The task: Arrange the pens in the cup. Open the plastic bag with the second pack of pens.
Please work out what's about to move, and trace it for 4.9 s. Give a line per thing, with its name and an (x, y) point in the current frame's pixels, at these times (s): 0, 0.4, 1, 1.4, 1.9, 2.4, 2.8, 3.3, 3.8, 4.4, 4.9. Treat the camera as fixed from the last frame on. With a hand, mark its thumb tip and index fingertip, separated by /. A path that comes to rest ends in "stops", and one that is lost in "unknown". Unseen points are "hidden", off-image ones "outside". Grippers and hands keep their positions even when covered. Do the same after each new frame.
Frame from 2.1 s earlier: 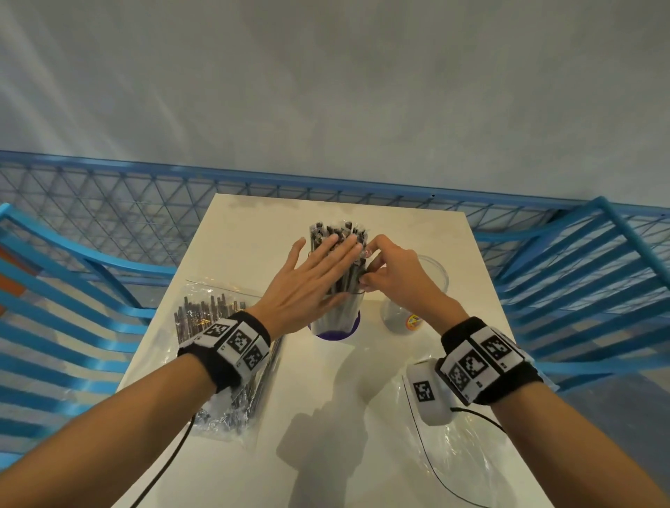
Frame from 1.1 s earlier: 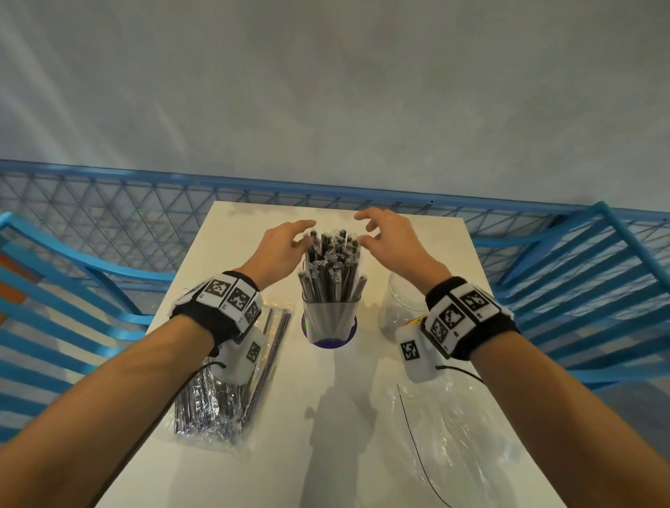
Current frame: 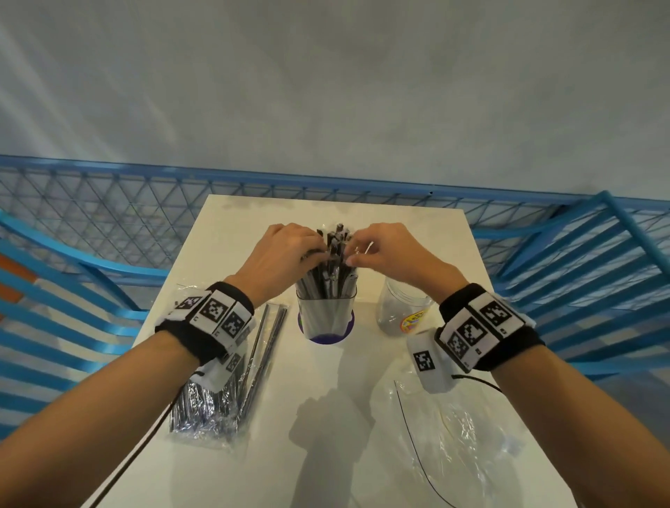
clear zip bag with white label: (222, 385) (222, 385) (222, 385) (222, 385) (222, 385) (188, 359) (159, 352) (133, 373) (348, 495) outside outside
bunch of thin black wrapped pens: (214, 392) (214, 392) (214, 392) (214, 392) (214, 392) (196, 362) (180, 354) (160, 371) (328, 459) outside outside
left hand: (327, 254)/(327, 247) (313, 245)/(306, 238) (284, 268)/(283, 260) (293, 284)/(298, 293) (219, 250)/(225, 247) (157, 339)/(146, 327) (151, 317)/(172, 321) (149, 299)/(167, 301) (303, 342)/(284, 316) (331, 393)/(332, 397) (306, 401)/(308, 413)
right hand: (347, 257)/(345, 254) (357, 260)/(355, 255) (358, 288)/(356, 282) (347, 300)/(345, 301) (263, 229)/(250, 232) (231, 360)/(271, 321) (199, 361)/(215, 331) (244, 430)/(216, 363) (369, 407)/(370, 406) (341, 439)/(357, 443) (311, 460)/(330, 451)

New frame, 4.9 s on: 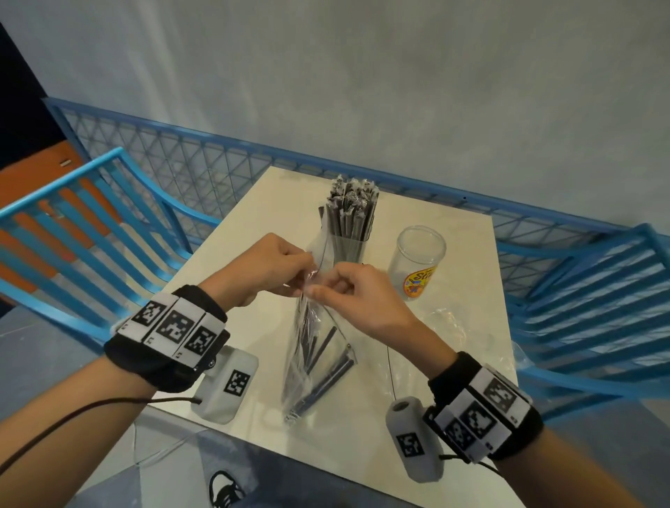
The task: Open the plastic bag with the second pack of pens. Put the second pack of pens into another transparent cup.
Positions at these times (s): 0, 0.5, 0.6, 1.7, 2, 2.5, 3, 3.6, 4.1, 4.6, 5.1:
clear zip bag with white label: (317, 337) (339, 327) (342, 329) (357, 325) (317, 308) (325, 306) (343, 258) (312, 186) (380, 166) (540, 223) (523, 245)
bunch of thin black wrapped pens: (314, 353) (338, 347) (341, 349) (358, 329) (314, 316) (325, 315) (346, 276) (282, 188) (345, 154) (536, 232) (535, 243)
left hand: (311, 266)/(310, 279) (340, 275)/(336, 274) (343, 278)/(340, 276) (319, 284)/(343, 260) (276, 243)/(306, 214) (304, 259)/(341, 206) (259, 273)/(296, 184) (271, 246)/(307, 128) (355, 146)/(353, 145) (455, 195)/(421, 189) (497, 256)/(506, 261)
right hand: (305, 289)/(319, 294) (335, 255)/(336, 272) (337, 259)/(337, 271) (371, 279)/(361, 256) (390, 288)/(366, 292) (347, 270)/(338, 252) (410, 230)/(364, 192) (381, 199)/(372, 123) (406, 247)/(457, 145) (584, 180)/(582, 192) (512, 230)/(495, 197)

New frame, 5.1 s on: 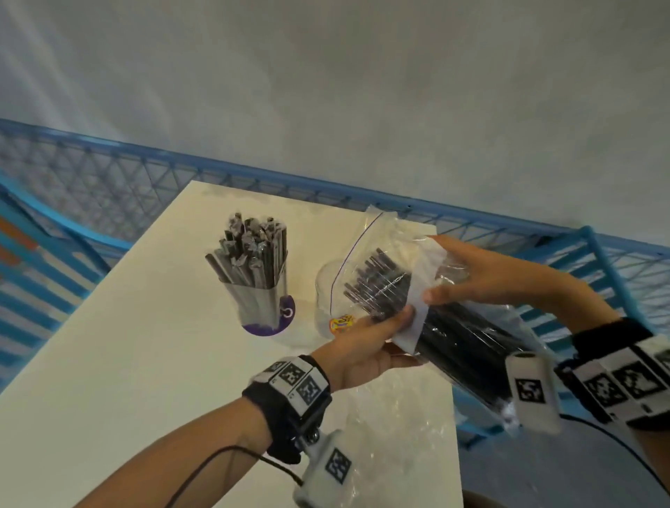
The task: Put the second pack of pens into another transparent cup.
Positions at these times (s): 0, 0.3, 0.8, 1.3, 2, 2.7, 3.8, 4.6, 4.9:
clear zip bag with white label: (434, 309) (422, 306) (413, 291) (417, 293) (393, 286) (435, 293) (420, 300) (400, 297) (411, 310)
bunch of thin black wrapped pens: (438, 323) (424, 315) (405, 305) (415, 304) (393, 294) (425, 299) (410, 308) (391, 300) (402, 312)
left hand: (412, 313)/(425, 315) (403, 305)/(412, 309) (396, 315)/(400, 306) (408, 322)/(415, 307) (364, 305)/(377, 301) (350, 220)/(351, 202) (402, 300)/(413, 315) (323, 286)/(329, 293) (330, 307)/(324, 261)
right hand: (417, 295)/(407, 242) (405, 294)/(399, 246) (422, 241)/(421, 247) (426, 333)/(412, 284) (397, 297)/(383, 274) (451, 334)/(438, 292) (406, 330)/(399, 296) (375, 291)/(383, 293) (396, 312)/(398, 309)

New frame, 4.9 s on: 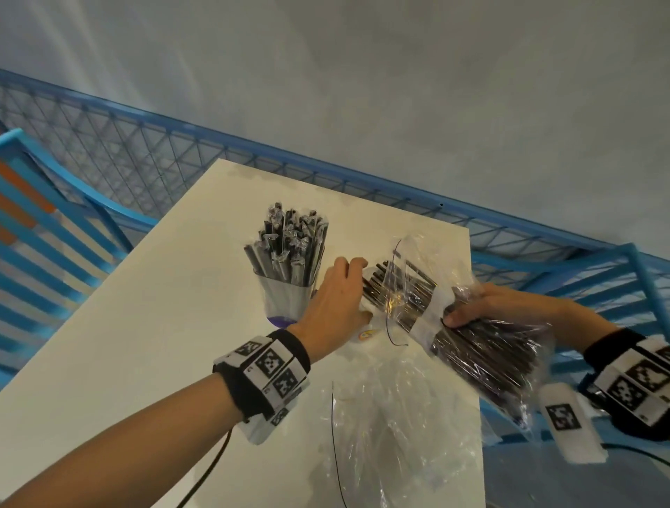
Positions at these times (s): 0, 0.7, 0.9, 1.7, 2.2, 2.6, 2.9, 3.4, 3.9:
clear zip bag with white label: (463, 327) (518, 312) (529, 275) (454, 194) (443, 209) (432, 214) (417, 212) (406, 219) (401, 208)
bunch of thin black wrapped pens: (452, 328) (508, 306) (501, 270) (443, 214) (431, 226) (422, 234) (407, 235) (383, 279) (378, 285)
left hand: (371, 313)/(368, 263) (444, 307)/(452, 257) (441, 286)/(438, 252) (417, 273)/(421, 233) (394, 282)/(396, 249) (382, 289)/(388, 260) (371, 292)/(373, 261) (370, 298)/(364, 267) (377, 284)/(355, 253)
right hand: (449, 329)/(445, 322) (475, 292)/(469, 292) (533, 218)/(486, 259) (408, 251)/(420, 220) (409, 260)/(421, 227) (402, 263)/(413, 230) (394, 266)/(402, 232) (390, 280)/(389, 243) (395, 255)/(396, 235)

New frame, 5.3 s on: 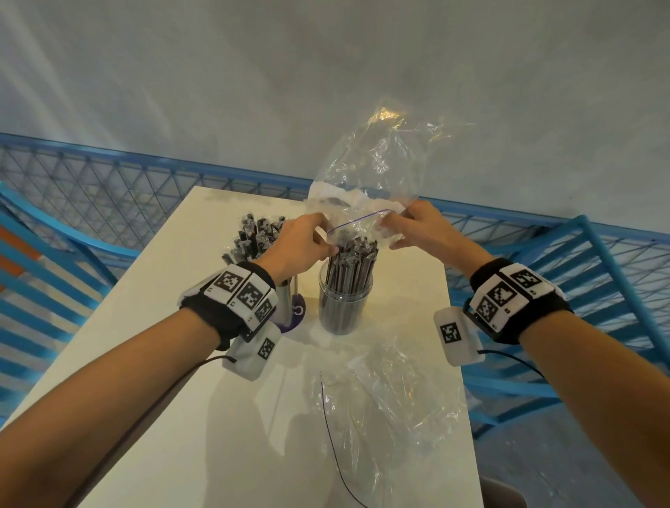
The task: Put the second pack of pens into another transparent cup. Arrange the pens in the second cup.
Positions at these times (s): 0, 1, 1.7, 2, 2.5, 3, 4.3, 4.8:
clear zip bag with white label: (372, 173) (420, 77) (275, 339) (290, 368) (293, 389) stops
left hand: (337, 246)/(333, 234) (348, 149)/(323, 105) (238, 348)/(250, 324) (253, 397)/(262, 347) (319, 264)/(308, 257) (323, 245)/(338, 230) (328, 236)/(335, 225) (352, 224)/(359, 218)
right hand: (381, 218)/(374, 215) (398, 182)/(403, 139) (377, 287)/(370, 290) (374, 272)/(361, 272) (411, 243)/(402, 228) (368, 254)/(367, 244) (363, 239)/(355, 234) (375, 251)/(369, 241)

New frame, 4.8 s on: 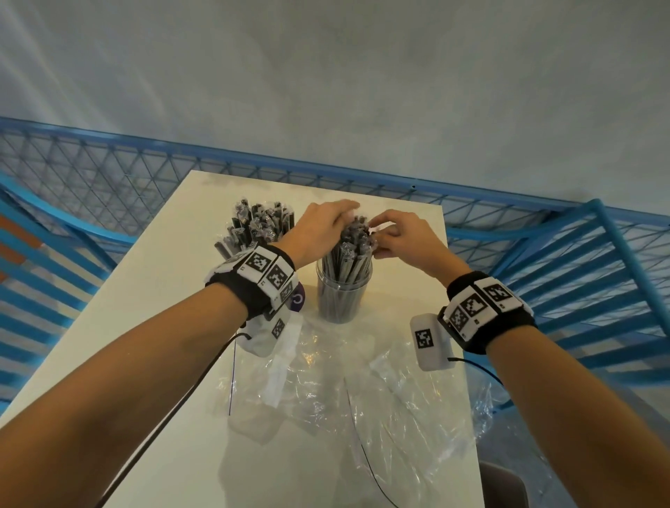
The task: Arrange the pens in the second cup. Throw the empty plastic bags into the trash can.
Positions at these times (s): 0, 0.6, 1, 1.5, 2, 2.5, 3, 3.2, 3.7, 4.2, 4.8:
clear zip bag with white label: (290, 375) (290, 375) (290, 375) (290, 375) (290, 375) (290, 375) (290, 375) (290, 375) (290, 375) (290, 375) (282, 416)
crumpled clear zip bag: (415, 414) (415, 414) (415, 414) (415, 414) (415, 414) (415, 414) (415, 414) (416, 458) (427, 464) (362, 388) (171, 397)
left hand: (351, 210)/(359, 203) (335, 247)/(340, 213) (343, 262)/(343, 208) (357, 246)/(360, 211) (363, 267)/(363, 208) (346, 234)/(356, 190) (341, 367)/(352, 342) (319, 390)/(328, 354) (433, 500)/(420, 352) (383, 383)/(370, 317) (198, 361)/(189, 335)
right hand: (376, 238)/(369, 228) (372, 243)/(368, 221) (374, 253)/(369, 230) (379, 250)/(379, 246) (382, 256)/(382, 247) (420, 317)/(415, 288) (406, 466)/(381, 388) (431, 435)/(407, 387) (421, 394)/(427, 395) (380, 379)/(379, 351) (236, 460)/(255, 358)

